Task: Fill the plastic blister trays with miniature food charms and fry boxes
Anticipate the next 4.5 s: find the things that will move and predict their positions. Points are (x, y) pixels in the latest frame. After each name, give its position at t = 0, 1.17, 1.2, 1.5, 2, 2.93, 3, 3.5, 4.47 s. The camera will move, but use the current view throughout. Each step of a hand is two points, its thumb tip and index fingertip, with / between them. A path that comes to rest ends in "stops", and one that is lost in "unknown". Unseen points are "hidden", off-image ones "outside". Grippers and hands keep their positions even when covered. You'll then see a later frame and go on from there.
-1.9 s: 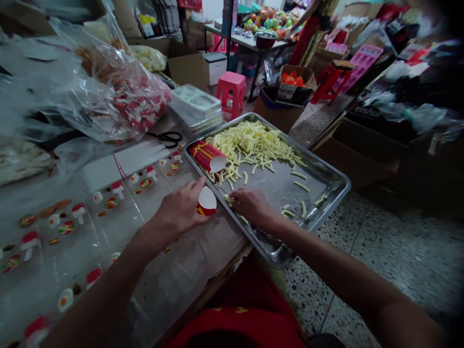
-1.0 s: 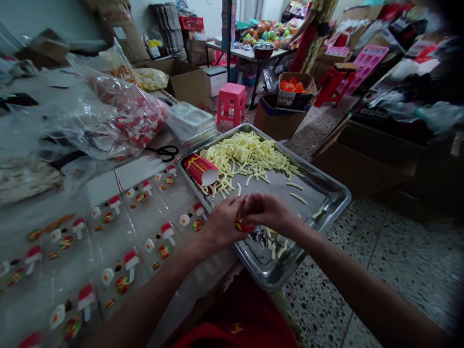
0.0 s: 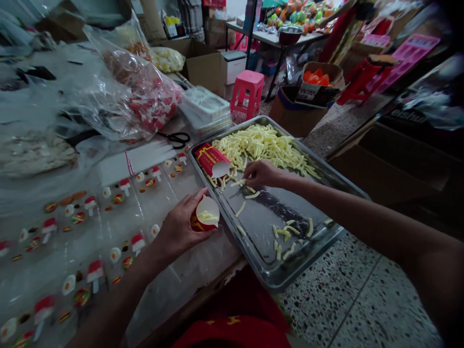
red miniature fry box: (205, 216) (229, 191) (228, 188) (216, 194) (241, 223) (212, 216) (209, 216) (215, 210) (230, 200)
left hand: (215, 228)/(210, 189) (238, 198)/(231, 167) (237, 197)/(229, 167) (223, 204)/(216, 174) (243, 229)/(243, 195) (223, 230)/(215, 190) (221, 228)/(213, 189) (228, 224)/(218, 184) (235, 209)/(229, 179)
right hand: (247, 183)/(244, 182) (235, 182)/(229, 185) (236, 182)/(230, 185) (247, 206)/(245, 208) (241, 212)/(237, 217) (270, 179)/(268, 173) (270, 180)/(267, 177) (258, 194)/(255, 185) (237, 191)/(237, 196)

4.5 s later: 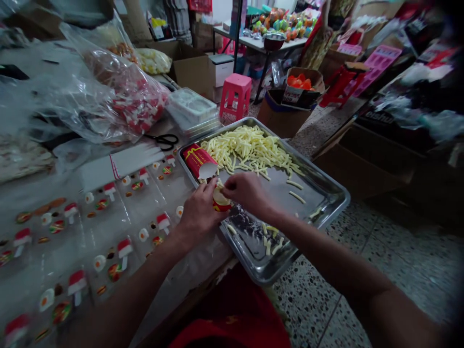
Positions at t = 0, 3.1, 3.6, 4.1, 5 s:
red miniature fry box: hidden hidden hidden (207, 166) (226, 176)
right hand: (226, 190)/(227, 194) (221, 179)/(223, 176) (204, 169)/(208, 179) (205, 170)/(204, 173) (236, 140)/(236, 129)

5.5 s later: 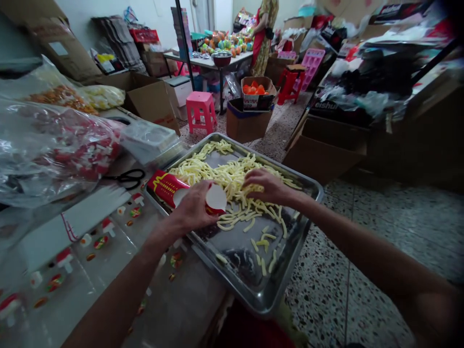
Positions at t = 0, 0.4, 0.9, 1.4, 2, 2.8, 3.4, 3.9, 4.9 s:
red miniature fry box: (215, 201) (223, 215) (185, 211) (166, 258) (185, 255) (206, 248) (229, 205) (204, 201) (233, 225)
left hand: (221, 210)/(219, 184) (222, 227)/(221, 209) (196, 223)/(183, 188) (177, 264)/(164, 225) (195, 266)/(183, 220) (210, 261)/(204, 216) (227, 207)/(217, 172) (217, 208)/(197, 178) (231, 235)/(228, 199)
right hand: (246, 195)/(240, 186) (232, 187)/(225, 178) (256, 209)/(255, 212) (267, 212)/(265, 212) (258, 231)/(257, 233) (245, 213)/(249, 211) (229, 204)/(225, 208) (239, 214)/(240, 204) (239, 218)/(239, 217)

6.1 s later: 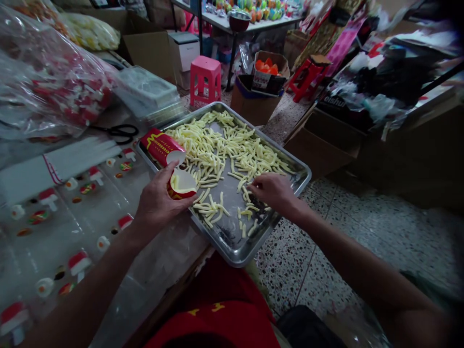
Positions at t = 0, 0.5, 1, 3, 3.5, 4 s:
red miniature fry box: (181, 185) (188, 187) (213, 189) (148, 192) (183, 220) (71, 293)
left hand: (197, 194)/(182, 161) (201, 197)/(188, 161) (220, 199)/(214, 166) (174, 203)/(148, 167) (194, 226)/(179, 194) (107, 285)/(46, 263)
right hand: (250, 188)/(252, 189) (245, 184)/(242, 182) (242, 182)/(240, 185) (214, 217)/(216, 217) (193, 211)/(187, 207) (60, 294)/(65, 306)

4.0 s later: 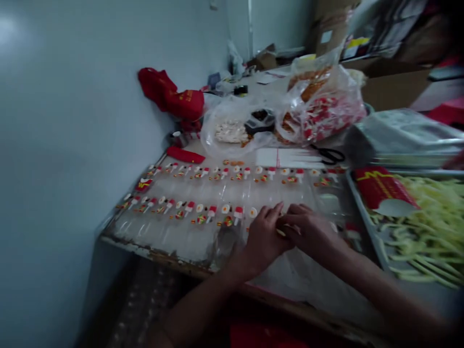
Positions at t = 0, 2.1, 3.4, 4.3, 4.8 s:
red miniature fry box: hidden hidden outside (358, 210) (391, 226)
stack of red fry boxes: (383, 190) (383, 190) outside outside outside
right hand: (284, 227)/(279, 234) (462, 232)/(448, 235) outside (425, 243)/(412, 245) (423, 223)/(423, 225)

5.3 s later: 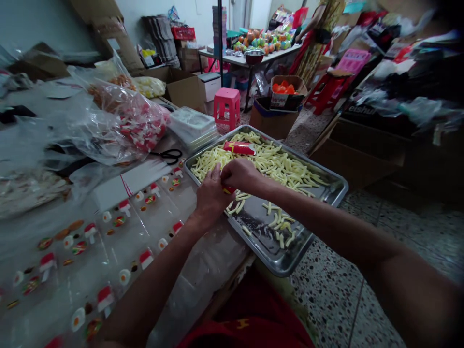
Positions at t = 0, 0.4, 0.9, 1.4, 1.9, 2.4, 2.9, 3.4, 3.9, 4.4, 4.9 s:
red miniature fry box: (227, 189) (210, 187) (200, 196) (210, 215) (236, 212) (233, 205) (233, 211) (240, 213) (230, 225) (213, 230) (211, 227)
left hand: (230, 191)/(220, 165) (222, 196)/(210, 168) (213, 206)/(198, 176) (221, 227)/(210, 193) (239, 221)/(226, 193) (241, 210)/(230, 182) (240, 216)/(229, 186) (245, 219)/(232, 188) (234, 229)/(233, 200) (225, 242)/(219, 208) (225, 238)/(217, 204)
right hand: (227, 182)/(223, 184) (249, 198)/(241, 195) (249, 196)/(247, 194) (241, 209)/(241, 212) (236, 206)/(235, 196) (235, 197)/(232, 198) (247, 197)/(245, 207) (236, 201)/(238, 195) (235, 220)/(231, 223) (252, 209)/(249, 209) (258, 194)/(257, 198)

